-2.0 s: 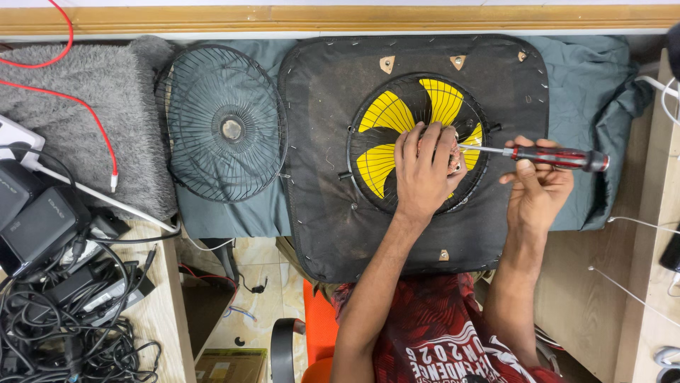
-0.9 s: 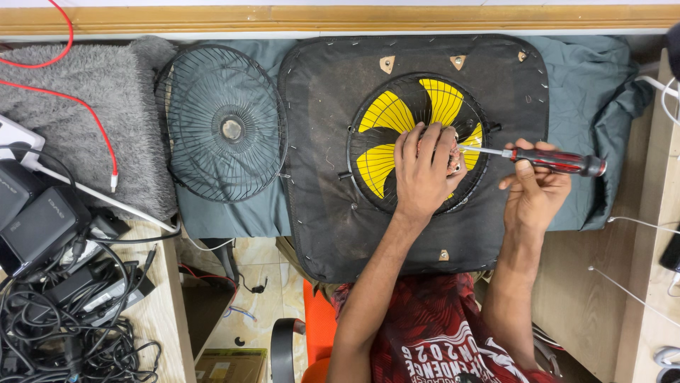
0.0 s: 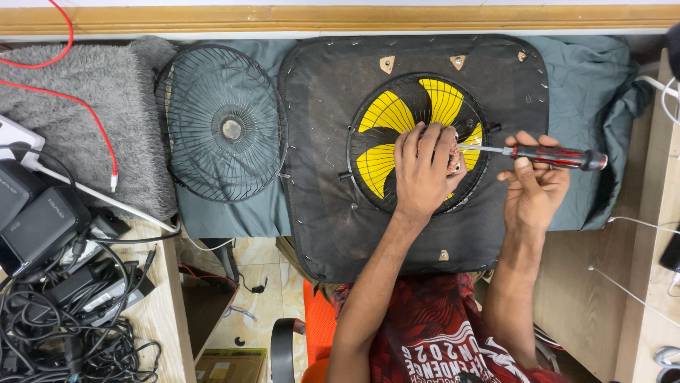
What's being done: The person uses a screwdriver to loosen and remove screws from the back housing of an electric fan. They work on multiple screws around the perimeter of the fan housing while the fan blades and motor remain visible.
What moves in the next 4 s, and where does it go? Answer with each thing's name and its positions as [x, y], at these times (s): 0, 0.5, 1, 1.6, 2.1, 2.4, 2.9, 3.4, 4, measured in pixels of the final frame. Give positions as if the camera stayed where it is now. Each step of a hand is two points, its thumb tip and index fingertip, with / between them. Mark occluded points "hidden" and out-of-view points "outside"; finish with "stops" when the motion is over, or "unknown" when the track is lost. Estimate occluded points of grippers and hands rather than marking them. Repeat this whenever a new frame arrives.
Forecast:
red and black screwdriver: [534, 153] [534, 158] [563, 175] [560, 162] [593, 159] [596, 162] [508, 106] [505, 76] [457, 58]
small dark screw: hidden hidden hidden hidden hidden [555, 150] [464, 107] [392, 64] [394, 58]
left hand: [456, 152]/[450, 129] [455, 151]/[450, 129] [455, 152]/[451, 129] [458, 188]/[422, 138] [424, 179]/[401, 152] [414, 161]/[404, 148] [458, 113]/[457, 96] [391, 68]/[388, 55] [393, 61]/[390, 55]
right hand: [520, 159]/[540, 141] [522, 155]/[539, 141] [561, 162]/[563, 162] [549, 167]/[559, 165] [571, 161]/[576, 159] [555, 157]/[566, 152] [469, 112]/[480, 107] [477, 80]/[500, 66] [450, 67]/[460, 48]

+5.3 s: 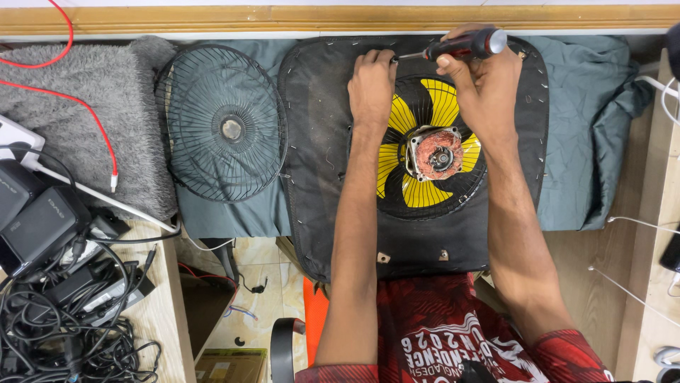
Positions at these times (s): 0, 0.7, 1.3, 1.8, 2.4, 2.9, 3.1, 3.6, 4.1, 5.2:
red and black screwdriver: [449, 49] [444, 44] [455, 35] [445, 32] [434, 40] [442, 36] [446, 39] [434, 40] [438, 41] [486, 52]
right hand: [441, 53]/[449, 39] [435, 53]/[447, 29] [442, 44]/[458, 21] [436, 46]/[447, 22] [421, 47]/[437, 26] [425, 42]/[436, 28] [425, 42]/[441, 30] [418, 48]/[436, 30] [424, 47]/[434, 28] [477, 54]/[490, 37]

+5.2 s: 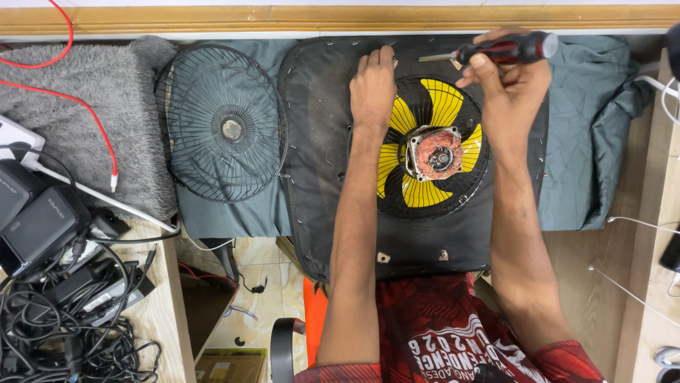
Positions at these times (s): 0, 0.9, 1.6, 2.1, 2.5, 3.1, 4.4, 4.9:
red and black screwdriver: [487, 52] [579, 89] [608, 88] [626, 75] [626, 60] [625, 47] [625, 41] [622, 37]
left hand: [393, 61]/[387, 58] [503, 40]/[503, 35] [557, 43]/[560, 43] [554, 46]/[554, 47] [548, 44]/[549, 45] [547, 49]/[550, 46] stops
right hand: [478, 54]/[491, 38] [576, 89]/[587, 83] [608, 82]/[620, 79] [632, 75]/[644, 71] [633, 59]/[641, 58] [630, 53]/[634, 46] [615, 44]/[625, 41] [611, 48]/[623, 38]

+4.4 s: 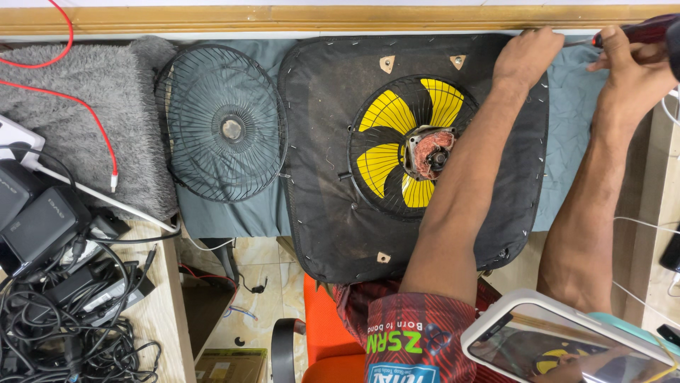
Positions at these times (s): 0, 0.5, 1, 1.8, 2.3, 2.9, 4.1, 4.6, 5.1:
red and black screwdriver: [623, 36] [619, 33] [625, 34] [627, 31] [626, 30] [624, 32] [620, 32] [615, 28] [617, 22]
right hand: [612, 40]/[623, 37] [609, 44]/[620, 33] [618, 36]/[626, 29] [615, 36]/[632, 25] [618, 39]/[627, 24] [616, 37]/[626, 28] [609, 44]/[620, 28] [606, 46]/[617, 30] [604, 31]/[616, 22]

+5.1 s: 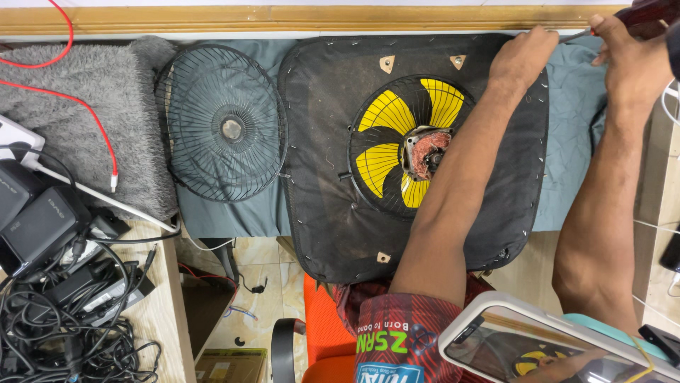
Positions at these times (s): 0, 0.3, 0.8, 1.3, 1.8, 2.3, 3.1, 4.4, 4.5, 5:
right hand: [605, 30]/[618, 21] [613, 34]/[616, 25] [606, 38]/[618, 20] [610, 33]/[629, 19] [610, 36]/[622, 21] [610, 36]/[627, 18] [608, 32]/[616, 18] [612, 31]/[621, 21] [610, 37]/[627, 22] [612, 41]/[626, 21]

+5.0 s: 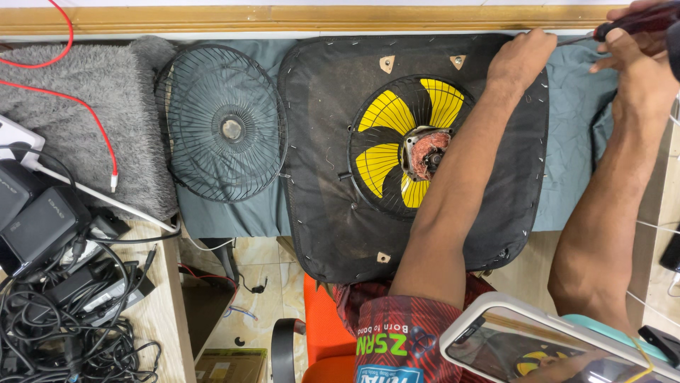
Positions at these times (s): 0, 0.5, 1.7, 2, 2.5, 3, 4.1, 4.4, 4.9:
red and black screwdriver: [620, 27] [620, 27] [624, 31] [623, 28] [624, 30] [620, 30] [615, 22] [607, 26] [603, 34]
left hand: [536, 53]/[543, 48] [538, 50]/[544, 47] [539, 50]/[544, 47] [537, 51]/[543, 47] [538, 50]/[543, 46] [538, 49]/[544, 45] [586, 48]/[587, 12] [507, 105]/[495, 78] [490, 147]/[450, 119]
right hand: [612, 43]/[626, 22] [612, 39]/[622, 25] [615, 37]/[623, 23] [618, 33]/[622, 26] [615, 40]/[632, 22] [612, 44]/[628, 24] [600, 42]/[614, 25] [594, 41]/[622, 19] [585, 42]/[612, 27]

